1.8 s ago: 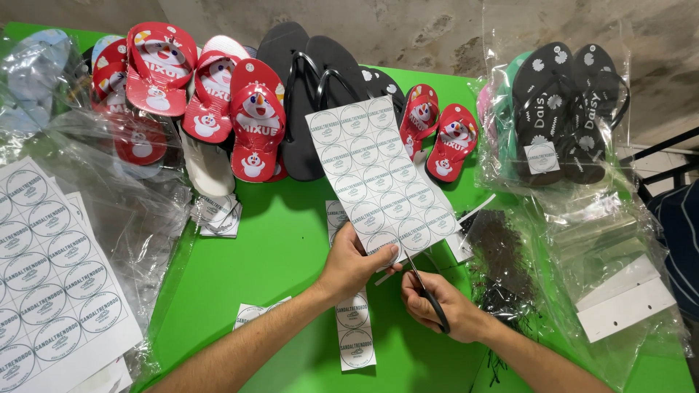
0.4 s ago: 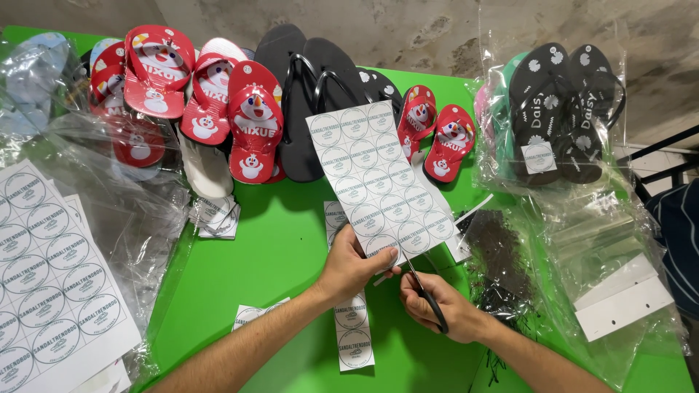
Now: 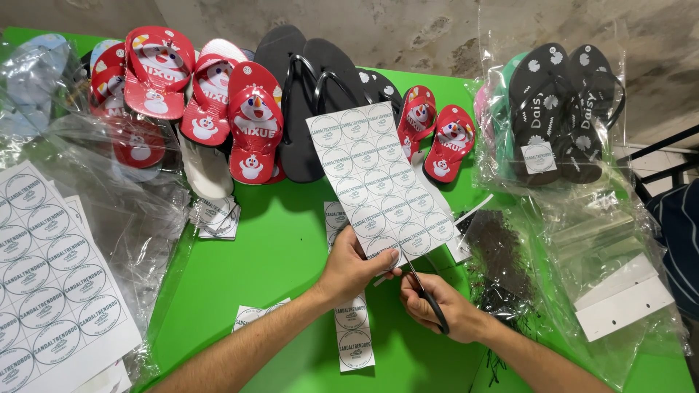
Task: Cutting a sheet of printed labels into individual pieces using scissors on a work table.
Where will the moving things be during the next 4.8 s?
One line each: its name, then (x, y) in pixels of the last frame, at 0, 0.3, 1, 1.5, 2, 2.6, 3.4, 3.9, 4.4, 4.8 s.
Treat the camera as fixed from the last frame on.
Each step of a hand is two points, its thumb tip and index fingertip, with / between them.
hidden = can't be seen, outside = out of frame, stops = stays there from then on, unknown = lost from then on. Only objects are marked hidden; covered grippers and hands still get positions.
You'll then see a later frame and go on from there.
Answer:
white sheet of round printed labels: (378, 183) (379, 184) (379, 185) (379, 186) (381, 188) (382, 190) (384, 191) stops
left hand: (398, 252)/(382, 238) (398, 252)/(383, 238) (399, 253)/(384, 241) (400, 256)/(390, 243) (401, 256)/(387, 245) (402, 258)/(392, 249) (403, 259)/(394, 254) (403, 261)/(393, 249) (405, 262)/(396, 254) (405, 263)/(395, 258)

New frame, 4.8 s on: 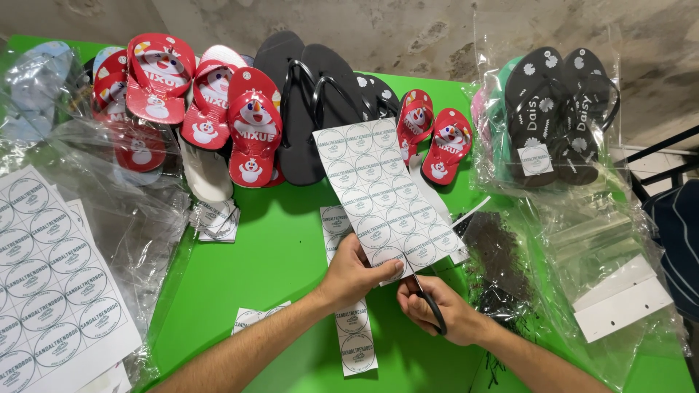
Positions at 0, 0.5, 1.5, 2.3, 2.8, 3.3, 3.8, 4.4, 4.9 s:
left hand: (403, 264)/(393, 259) (404, 265)/(396, 259) (403, 266)/(393, 253) (401, 265)/(383, 245) (395, 256)/(384, 231) (390, 249)/(381, 225) (391, 249)/(381, 231) (393, 251)/(386, 232) (393, 251)/(385, 227)
right hand: (410, 301)/(406, 313) (409, 303)/(411, 312) (406, 300)/(413, 312) (401, 302)/(411, 305) (396, 301)/(406, 308) (395, 304)/(411, 312) (399, 304)/(413, 312) stops

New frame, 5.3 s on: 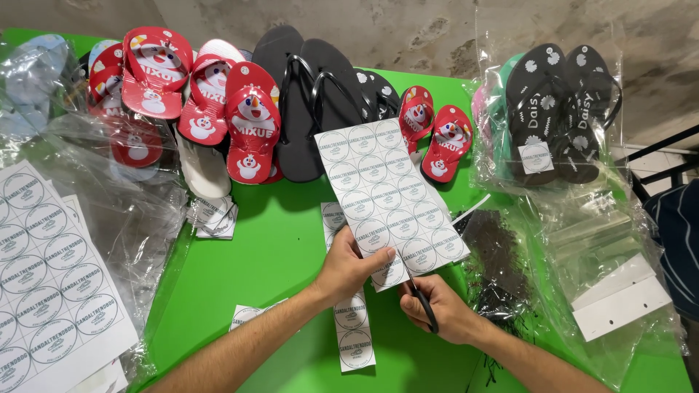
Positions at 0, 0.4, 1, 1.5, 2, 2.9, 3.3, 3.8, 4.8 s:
white sheet of round printed labels: (389, 202) (389, 203) (390, 204) (390, 205) (391, 206) (392, 206) (391, 205) (388, 201) (348, 199)
black-handled scissors: (416, 290) (416, 291) (416, 291) (416, 291) (417, 291) (417, 291) (417, 290) (434, 317) hidden
left hand: (394, 252)/(385, 228) (394, 252)/(384, 229) (394, 253)/(385, 230) (395, 254)/(384, 231) (395, 254)/(386, 231) (396, 254)/(388, 231) (394, 252)/(382, 226) (389, 248)/(378, 221) (354, 245)/(343, 226)
right hand: (403, 303)/(411, 313) (401, 303)/(411, 312) (399, 304)/(410, 312) (399, 302)/(411, 311) (401, 303)/(412, 310) (403, 300)/(413, 313) (402, 304)/(411, 316) (423, 343)/(434, 348) unknown

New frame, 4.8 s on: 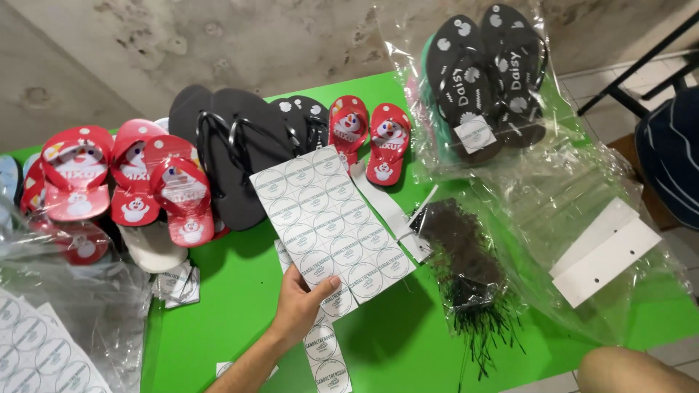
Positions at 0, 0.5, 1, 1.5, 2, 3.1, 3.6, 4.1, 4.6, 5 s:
white sheet of round printed labels: (332, 229) (343, 218) (368, 199) (385, 208) (382, 207) stops
black-handled scissors: hidden hidden hidden (456, 297) (426, 305) (440, 308) (430, 300) (422, 296) stops
left hand: (339, 280)/(329, 257) (346, 264)/(332, 245) (374, 249)/(358, 234) (392, 256)/(379, 232) (387, 261)/(376, 232) (387, 260)/(378, 236) (389, 260)/(378, 238) (387, 260)/(377, 236) stops

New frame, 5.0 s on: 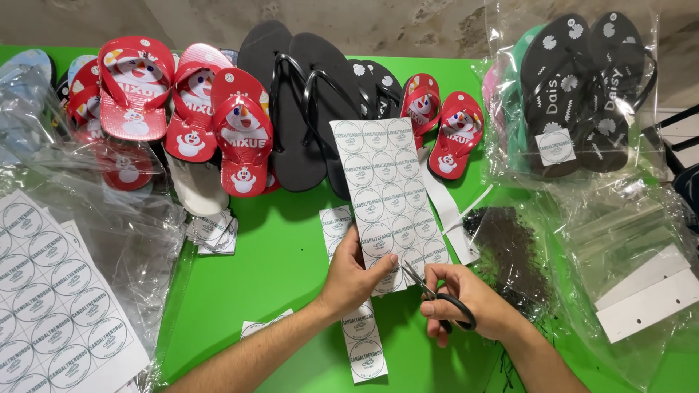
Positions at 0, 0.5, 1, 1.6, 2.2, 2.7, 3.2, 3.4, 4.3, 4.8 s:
left hand: (396, 255)/(385, 226) (397, 256)/(390, 240) (404, 264)/(395, 245) (402, 266)/(385, 246) (391, 248)/(377, 230) (391, 248)/(376, 231) (393, 249)/(379, 230) (392, 250)/(378, 231) (390, 249)/(375, 232) (390, 251)/(377, 240)
right hand: (421, 310)/(432, 299) (419, 299)/(430, 292) (404, 301)/(422, 290) (407, 301)/(428, 289) (404, 304)/(425, 292) (403, 302)/(427, 290) (401, 313)/(423, 290) (403, 316)/(425, 289) (402, 306)/(407, 296) (402, 306)/(405, 297)

